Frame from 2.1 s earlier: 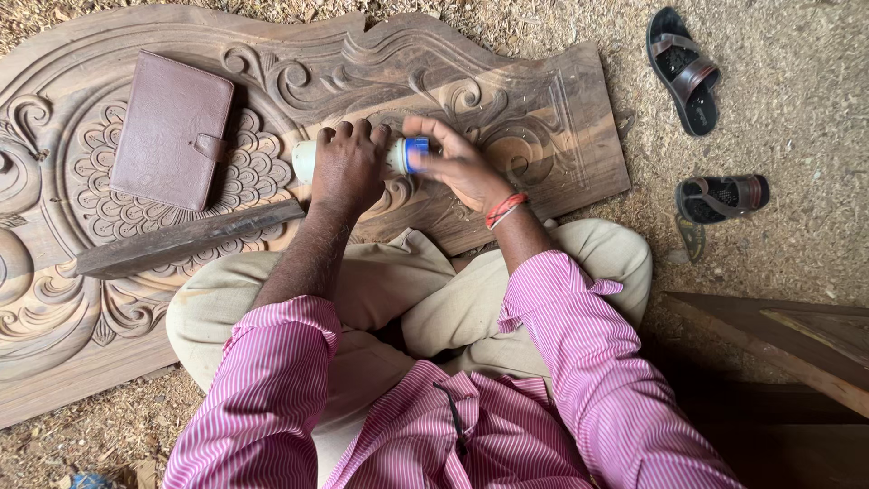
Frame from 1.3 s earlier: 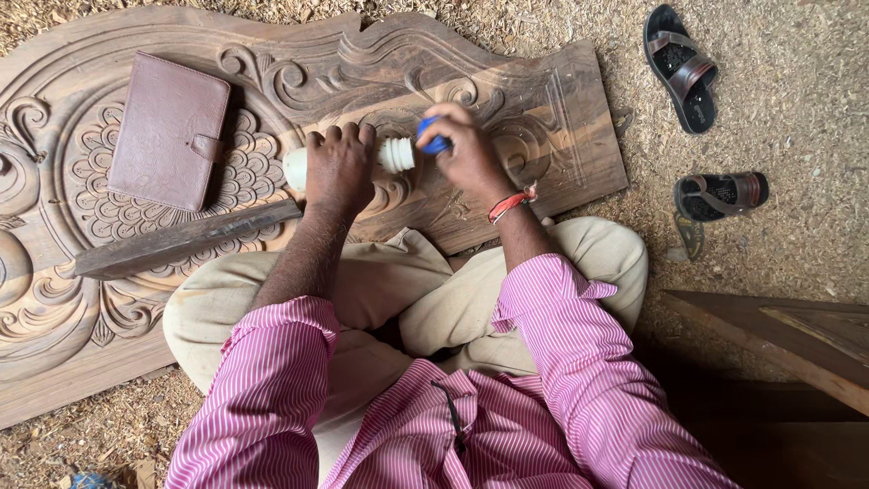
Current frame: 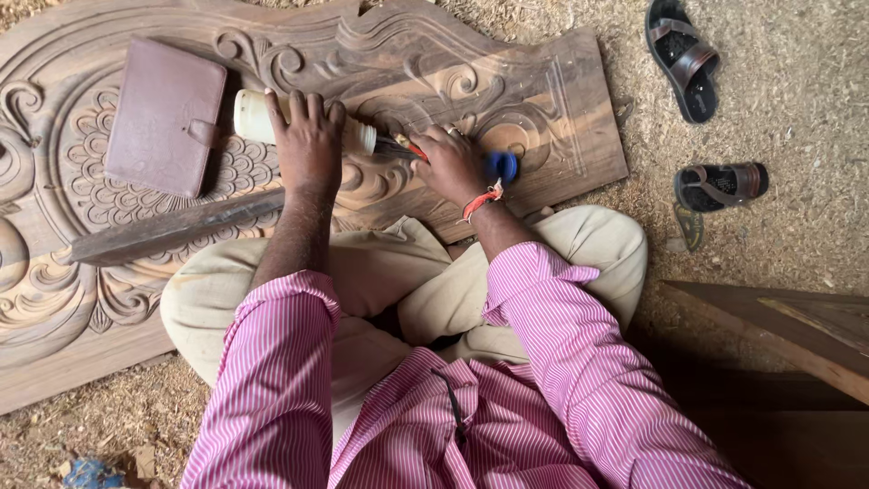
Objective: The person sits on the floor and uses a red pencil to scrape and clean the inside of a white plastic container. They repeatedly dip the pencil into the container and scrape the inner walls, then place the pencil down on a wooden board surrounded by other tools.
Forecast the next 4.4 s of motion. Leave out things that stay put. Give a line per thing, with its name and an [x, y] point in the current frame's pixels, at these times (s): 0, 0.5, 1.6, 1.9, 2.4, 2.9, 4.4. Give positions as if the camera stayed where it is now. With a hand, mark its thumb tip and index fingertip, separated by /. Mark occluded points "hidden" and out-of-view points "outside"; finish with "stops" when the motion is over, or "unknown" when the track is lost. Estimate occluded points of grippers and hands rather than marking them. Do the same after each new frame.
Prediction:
white plastic bottle: [301, 126] [302, 118] [294, 115] [318, 116] [272, 130] stops
red pencil: [415, 149] hidden [370, 163] [370, 163] [370, 163] [370, 163] [378, 151]
thin chisel with white grip: hidden [416, 122] [397, 120] stops
left hand: [321, 134]/[328, 104] [327, 150]/[338, 95] [321, 132]/[322, 101] [334, 143]/[351, 94] [299, 146]/[292, 103] [304, 138]/[297, 103] [330, 145]/[334, 119]
right hand: [413, 164]/[410, 137] [455, 131]/[449, 118] [459, 123]/[458, 115] [443, 133]/[448, 118] [442, 155]/[439, 136] [473, 114]/[467, 107] [411, 146]/[407, 137]

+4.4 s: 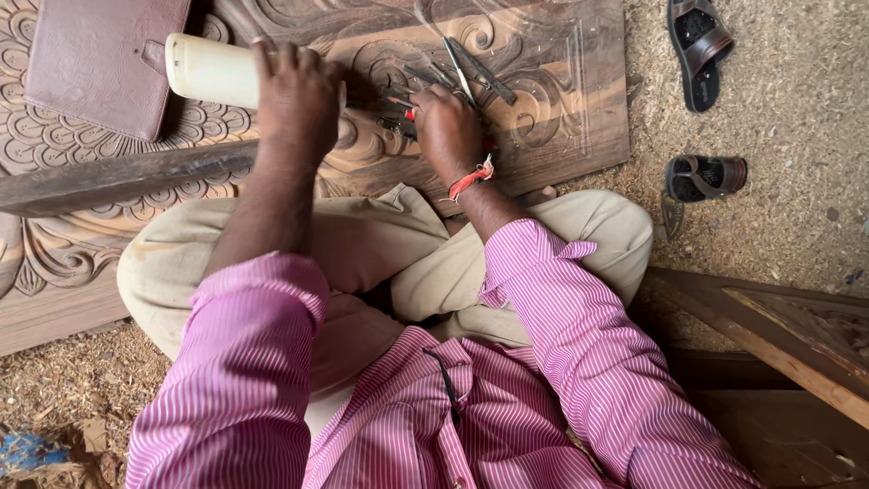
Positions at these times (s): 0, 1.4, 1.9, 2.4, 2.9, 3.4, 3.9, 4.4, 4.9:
white plastic bottle: [251, 77] [264, 82] [277, 80] stops
red pencil: [410, 115] [457, 104] [468, 123] stops
left hand: [325, 98]/[331, 67] [317, 104]/[287, 54] [320, 88]/[311, 45] [344, 117]/[333, 57] [347, 118]/[336, 60] [347, 121]/[334, 65] [354, 126]/[335, 64] [324, 85]/[326, 53] [313, 101]/[295, 50]
right hand: [418, 108]/[415, 97] [464, 113]/[467, 103] [523, 96]/[515, 89] [487, 90]/[480, 66] [515, 90]/[519, 87] [551, 92]/[549, 88] [485, 91]/[485, 83] [474, 93]/[483, 84] [524, 83]/[521, 82]

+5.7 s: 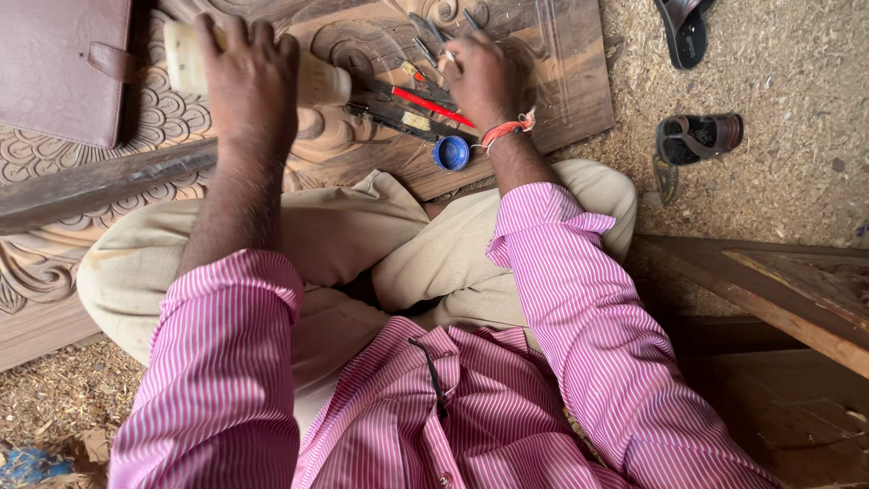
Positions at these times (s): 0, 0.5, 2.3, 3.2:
white plastic bottle: [255, 71] [266, 47] [182, 33] [241, 27]
red pencil: [433, 107] [423, 87] [436, 69] [450, 90]
left hand: [277, 94]/[277, 43] [298, 84]/[299, 35] [174, 32]/[184, 13] [279, 60]/outside
right hand: [445, 64]/[445, 50] [431, 83]/[413, 56] [454, 51]/[441, 47] [609, 5]/outside

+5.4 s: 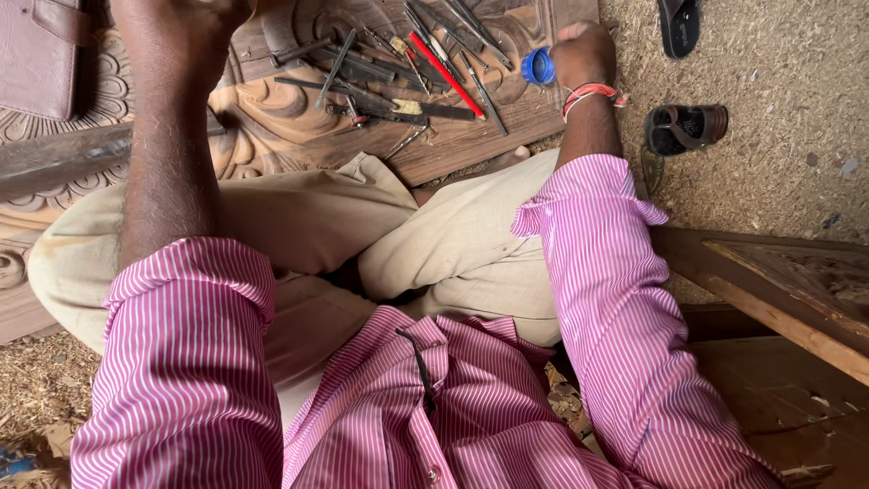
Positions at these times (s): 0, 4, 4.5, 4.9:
flat blade wrapped with pale tape: [409, 107] hidden [408, 125] [401, 125]
right hand: [557, 52]/[562, 40] [402, 127]/[375, 87] [382, 158]/[351, 121] [374, 158]/[338, 128]

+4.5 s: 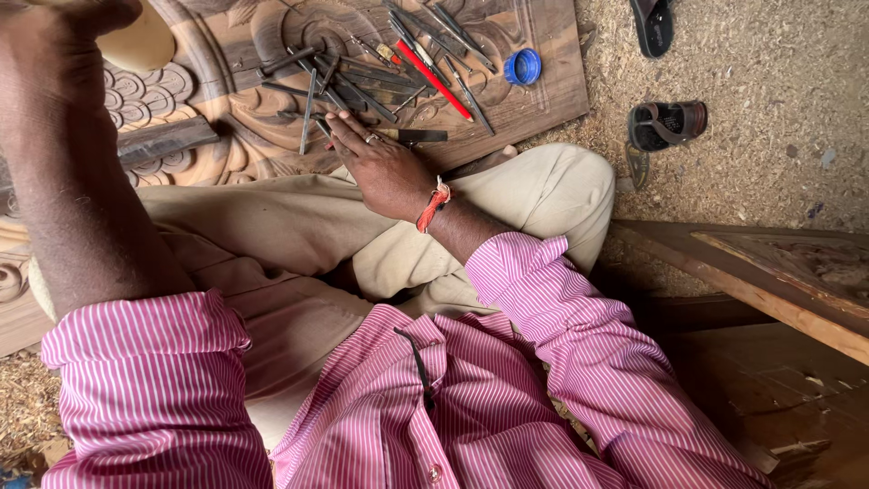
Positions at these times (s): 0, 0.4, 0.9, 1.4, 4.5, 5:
white plastic bottle: [133, 35] [136, 32] [148, 32] [179, 25] outside [241, 12]
left hand: [134, 33]/[86, 3] [142, 36]/[91, 3] [161, 40]/[110, 3] [217, 44]/outside outside [275, 24]/outside
right hand: [367, 168]/[334, 132] [359, 169]/[322, 140] [503, 69]/[483, 64] [467, 108]/[478, 98] [274, 86]/[280, 90] unknown

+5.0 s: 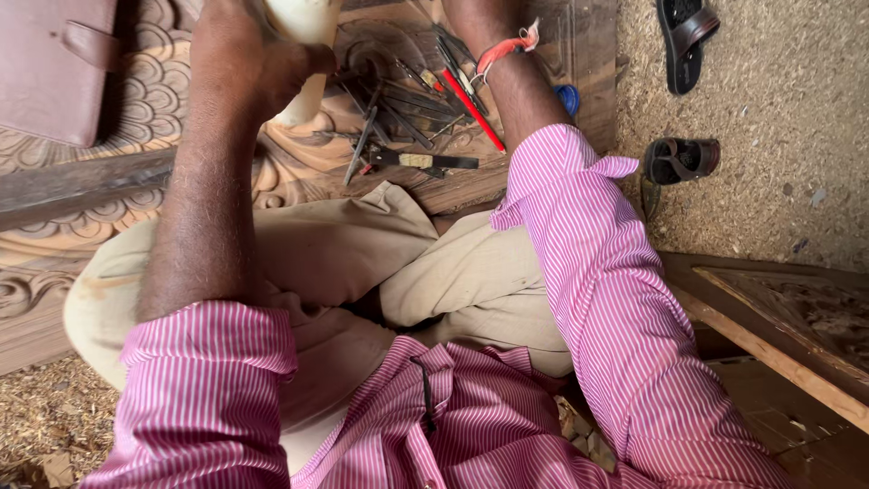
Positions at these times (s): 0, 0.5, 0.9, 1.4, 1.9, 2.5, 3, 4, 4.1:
white plastic bottle: [301, 48] [311, 55] [299, 59] hidden hidden [296, 83] [307, 63] [302, 54] [294, 49]
flat steel blade: hidden hidden hidden hidden hidden [437, 139] [476, 15] [436, 5] [436, 5]
left hand: [334, 62]/[280, 3] [341, 78]/[271, 25] [336, 90]/[262, 32] unknown

